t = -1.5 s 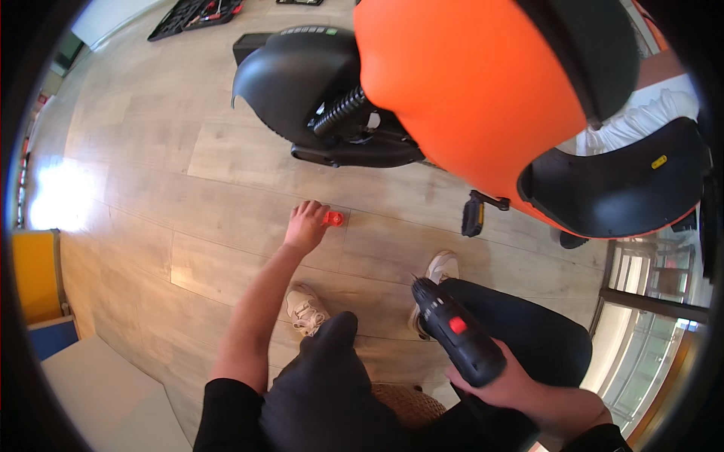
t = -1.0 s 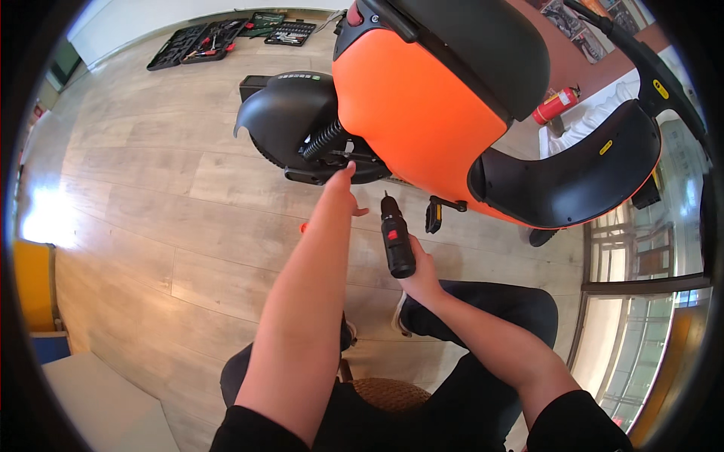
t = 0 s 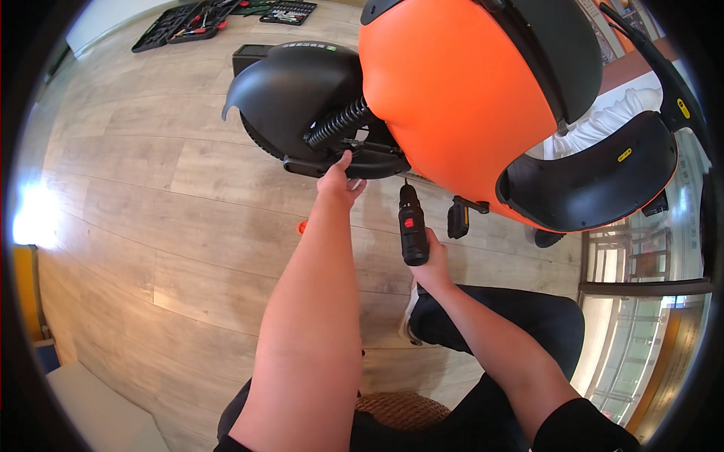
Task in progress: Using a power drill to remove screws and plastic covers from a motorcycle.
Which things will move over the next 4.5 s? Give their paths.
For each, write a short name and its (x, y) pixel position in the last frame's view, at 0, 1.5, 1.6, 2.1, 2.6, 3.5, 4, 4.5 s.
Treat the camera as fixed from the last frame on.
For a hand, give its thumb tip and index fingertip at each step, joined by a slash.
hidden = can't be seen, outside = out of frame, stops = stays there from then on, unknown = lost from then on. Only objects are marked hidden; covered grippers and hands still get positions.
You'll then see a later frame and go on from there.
black cordless drill: (412, 226) (392, 218) (391, 217) (384, 217) (379, 213) (385, 217) stops
left hand: (348, 149)/(349, 160) (356, 149)/(364, 155) stops
right hand: (406, 247)/(416, 229) (395, 239)/(404, 224) (393, 239)/(404, 225) (387, 240)/(401, 226) (374, 232)/(391, 226) (381, 237)/(398, 225) stops

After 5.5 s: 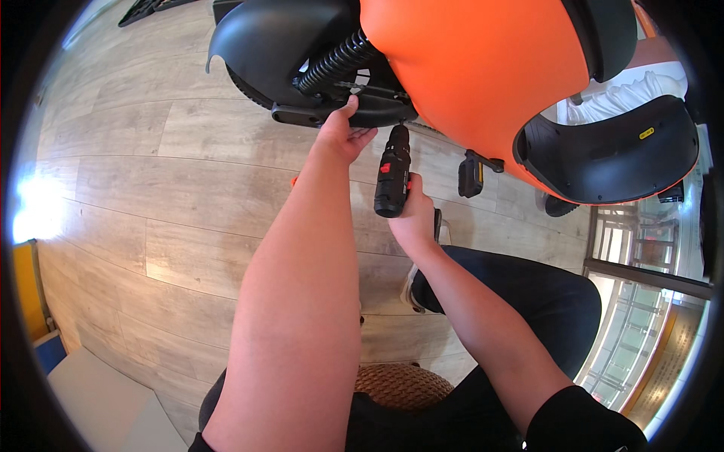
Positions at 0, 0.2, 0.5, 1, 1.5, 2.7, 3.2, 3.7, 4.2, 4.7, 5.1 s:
right hand: (387, 194)/(404, 181) (385, 193)/(401, 180) (384, 190)/(397, 180) (380, 191)/(395, 183) (380, 193)/(394, 186) (385, 195)/(401, 178) (384, 193)/(398, 179) (374, 191)/(389, 182) (373, 193)/(388, 183) (372, 196)/(389, 187) (374, 202)/(389, 187)

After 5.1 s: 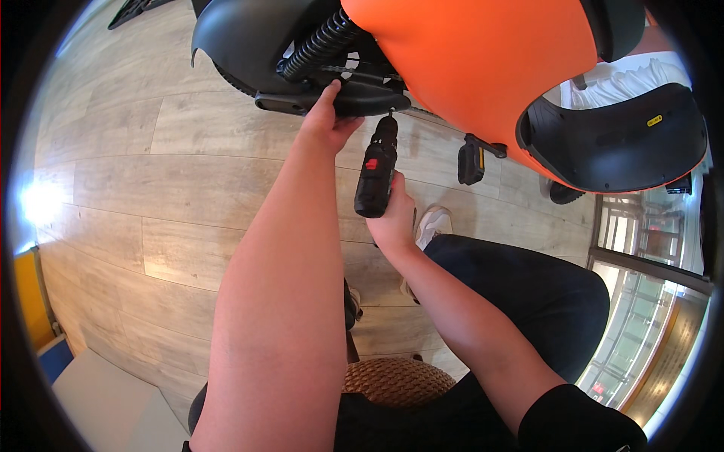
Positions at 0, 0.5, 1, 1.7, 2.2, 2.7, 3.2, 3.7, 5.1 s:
black cordless drill: (377, 169) (399, 232) (496, 199) (492, 218) (498, 289) (443, 422) (454, 406) (444, 400) (432, 307)
black plastic swingarm cover: (335, 103) (331, 121) (264, 182) (320, 208) (376, 153) (528, 166) (525, 163) (524, 225) (245, 218)
left hand: (337, 80)/(345, 90) (319, 98)/(331, 108) (232, 144)/(265, 163) (245, 161)/(317, 179) (264, 201)/(402, 130) (357, 201)/(488, 157) (433, 245)/(431, 189) (345, 230)/(407, 207) (252, 206)/(265, 217)
right hand: (368, 191)/(385, 175) (390, 255)/(406, 228) (477, 253)/(493, 202) (469, 256)/(507, 188) (471, 299)/(496, 259) (464, 357)/(467, 384) (478, 346)/(494, 357) (466, 346)/(472, 355) (429, 340)/(419, 319)

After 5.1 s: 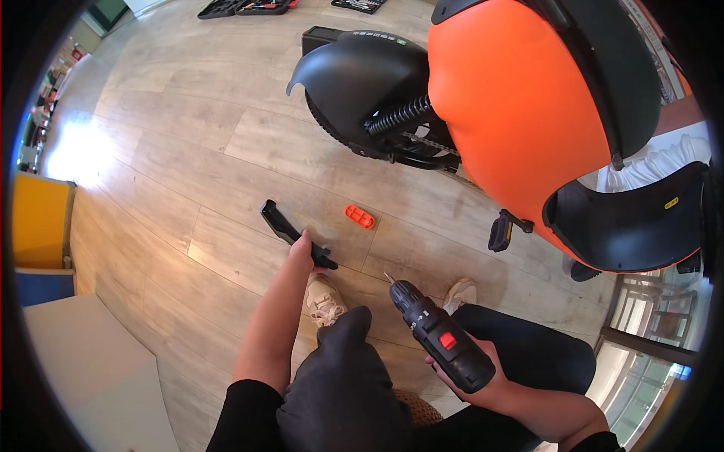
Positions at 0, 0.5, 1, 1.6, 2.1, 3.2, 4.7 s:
black cordless drill: (445, 339) (444, 334) (444, 327) (444, 325) (463, 298) (475, 317) (449, 307)
black plastic swingarm cover: (299, 236) (310, 230) (320, 223) stops
left hand: (306, 228)/(315, 241) (323, 220)/(329, 231) (332, 213)/(318, 233) (323, 220)/(312, 236) unknown
right hand: (436, 365)/(432, 346) (435, 368)/(433, 342) (433, 359)/(431, 348) (433, 360)/(431, 341) (435, 334)/(436, 316) (447, 350)/(447, 331) (424, 341)/(433, 318)

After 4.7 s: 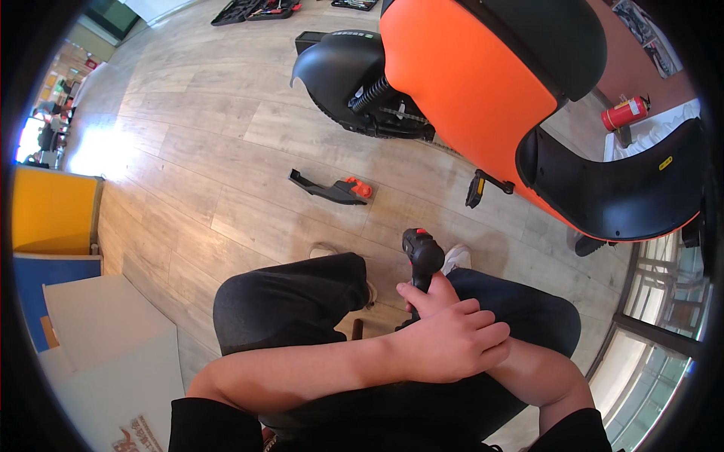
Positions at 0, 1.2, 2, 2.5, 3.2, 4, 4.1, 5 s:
black cordless drill: (424, 255) (438, 260) (414, 221) (415, 191) (360, 168) (358, 164) (355, 166) (350, 168)
left hand: (479, 358)/(494, 343) (481, 353)/(495, 339) (508, 347)/(515, 336) (516, 314)/(513, 306) (512, 256)/(505, 245) (510, 262)/(502, 248) (507, 262)/(499, 248) (487, 252)/(483, 240)
right hand: (399, 286)/(411, 266) (421, 284)/(405, 287) (428, 247)/(433, 220) (423, 217)/(431, 191) (373, 192)/(378, 167) (368, 188)/(375, 168) (364, 191)/(372, 170) (347, 184)/(363, 172)

